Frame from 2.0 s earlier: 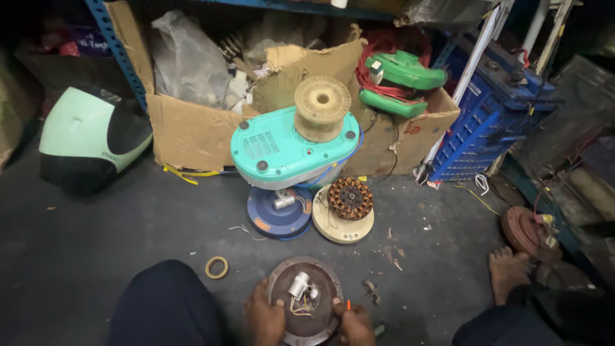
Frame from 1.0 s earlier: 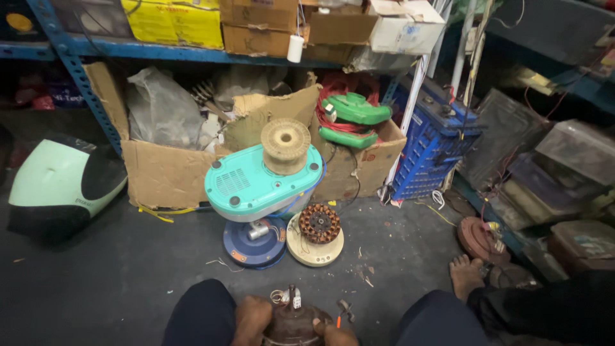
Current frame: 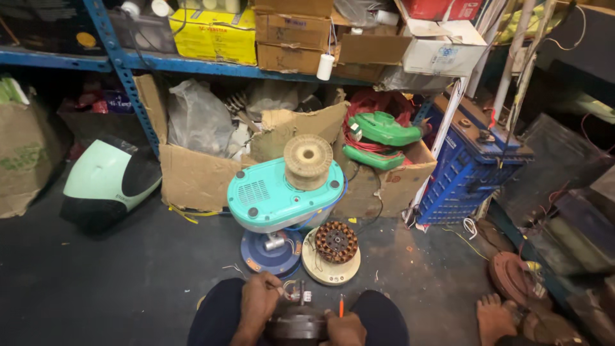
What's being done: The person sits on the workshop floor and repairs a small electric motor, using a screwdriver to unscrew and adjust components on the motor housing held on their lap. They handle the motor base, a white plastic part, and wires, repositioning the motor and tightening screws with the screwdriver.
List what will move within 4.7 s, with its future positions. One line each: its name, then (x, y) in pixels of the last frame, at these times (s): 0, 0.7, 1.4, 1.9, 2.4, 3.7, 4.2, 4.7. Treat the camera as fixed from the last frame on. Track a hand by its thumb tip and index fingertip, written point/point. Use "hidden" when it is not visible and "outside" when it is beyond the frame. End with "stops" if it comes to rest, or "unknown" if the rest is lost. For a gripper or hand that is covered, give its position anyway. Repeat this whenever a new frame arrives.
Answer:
round brown fan motor: (299, 325) (307, 333) (303, 313) hidden hidden (314, 314) stops
screwdriver with orange shaft and green handle: (341, 309) (338, 319) (310, 299) (314, 294) (318, 290) (324, 295) (323, 291) (334, 290)
left hand: (281, 285)/(282, 280) (291, 296)/(292, 293) (299, 298)/(299, 288) unknown
right hand: (323, 308)/(337, 315) (322, 318)/(333, 319) (309, 302)/(306, 289) unknown

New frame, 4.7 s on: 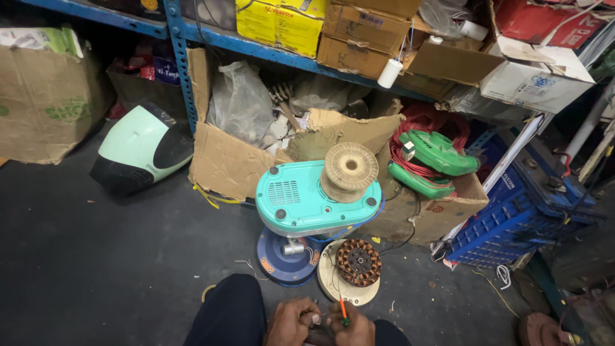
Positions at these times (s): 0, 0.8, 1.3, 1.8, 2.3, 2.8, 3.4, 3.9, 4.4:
round brown fan motor: (320, 337) (320, 338) (316, 341) (317, 342) (317, 345) outside outside outside outside
screwdriver with orange shaft and green handle: (344, 313) (339, 312) (334, 309) (333, 306) (334, 305) (340, 323) (336, 318) (335, 326) (333, 325)
left hand: (314, 316)/(314, 312) (314, 318)/(314, 312) (315, 319)/(315, 313) (314, 318)/(315, 313) (313, 317)/(312, 314) (305, 313)/(305, 310) stops
right hand: (331, 318)/(335, 302) (328, 318)/(330, 303) (325, 313)/(329, 305) (324, 310)/(330, 306) (324, 314)/(328, 318) (345, 334)/(350, 320) (341, 325)/(346, 315) (338, 332)/(343, 320) (336, 328)/(338, 318)

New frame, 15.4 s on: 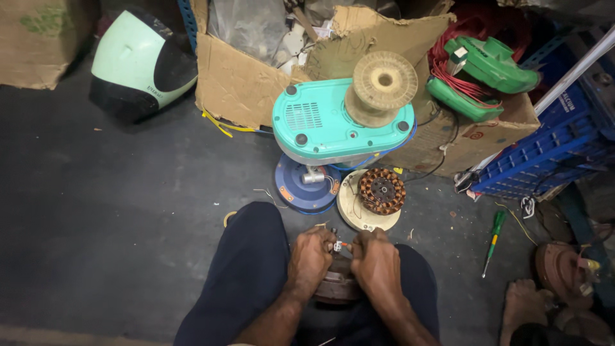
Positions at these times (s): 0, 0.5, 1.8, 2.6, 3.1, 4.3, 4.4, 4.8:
round brown fan motor: (337, 283) (337, 282) (335, 280) (330, 283) (326, 280) (323, 281) (322, 284) (323, 288)
screwdriver with orange shaft and green handle: (348, 246) (351, 245) (372, 248) (368, 248) (361, 243) (337, 229) stops
left hand: (325, 245)/(332, 238) (321, 241)/(330, 233) (319, 236)/(316, 231) (315, 245)/(315, 247) (309, 230)/(313, 224) (317, 238)/(321, 235) (319, 243)/(324, 240) (318, 251)/(317, 250)
right hand: (354, 244)/(356, 242) (360, 244)/(363, 242) (377, 246)/(380, 251) (370, 249)/(375, 247) (361, 254)/(366, 245) (331, 240)/(335, 235) (331, 241)/(335, 236) (332, 246)/(339, 240)

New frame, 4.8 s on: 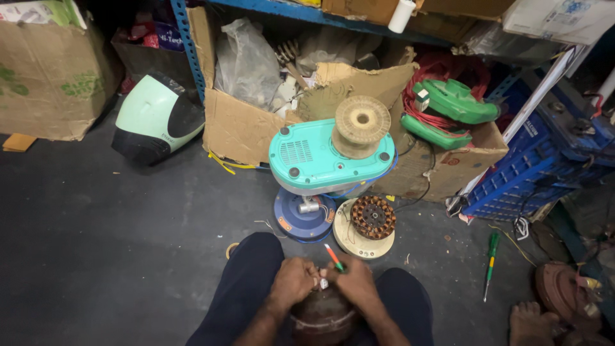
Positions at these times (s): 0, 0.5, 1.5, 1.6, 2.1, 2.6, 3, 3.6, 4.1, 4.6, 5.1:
round brown fan motor: (322, 315) (316, 313) (333, 291) (334, 292) (335, 297) stops
screwdriver with orange shaft and green handle: (334, 259) (324, 312) (362, 283) (362, 281) (355, 270) (352, 267) (350, 267) stops
left hand: (315, 278)/(315, 277) (315, 276)/(315, 274) (325, 263)/(327, 259) stops
right hand: (329, 272)/(336, 266) (328, 334)/(329, 288) (350, 315)/(345, 275) (350, 311)/(347, 275) (359, 276)/(363, 264) (354, 269)/(358, 261) (350, 267)/(355, 263) (348, 266)/(354, 264) (351, 271)/(347, 261) (348, 265)/(350, 258) (351, 265)/(353, 265)

